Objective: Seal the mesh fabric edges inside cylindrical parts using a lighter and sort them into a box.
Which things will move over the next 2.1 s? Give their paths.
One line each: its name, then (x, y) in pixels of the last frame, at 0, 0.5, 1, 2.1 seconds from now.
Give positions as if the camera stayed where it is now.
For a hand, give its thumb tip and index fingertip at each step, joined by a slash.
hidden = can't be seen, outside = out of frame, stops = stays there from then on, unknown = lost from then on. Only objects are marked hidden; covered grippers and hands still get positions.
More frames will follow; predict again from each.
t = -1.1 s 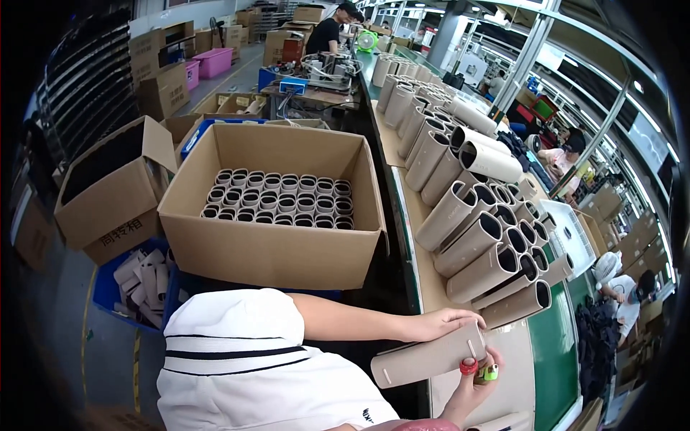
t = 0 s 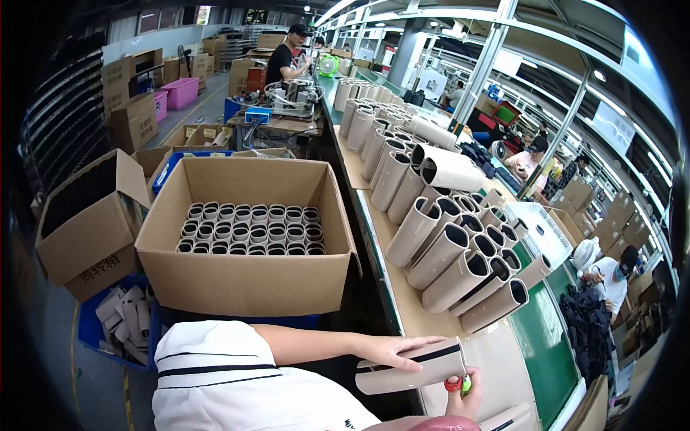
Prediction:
beige mesh-covered cylindrical shell: (412, 366) (413, 367) (444, 358) (441, 357)
green lighter: (466, 384) (455, 398) (464, 382) (456, 385)
left hand: (420, 360)/(442, 342) (425, 384)/(449, 347) (424, 389)/(466, 344) (419, 390)/(470, 347)
right hand: (450, 375)/(454, 363) (433, 398)/(443, 385) (446, 382)/(465, 378) (434, 385)/(457, 378)

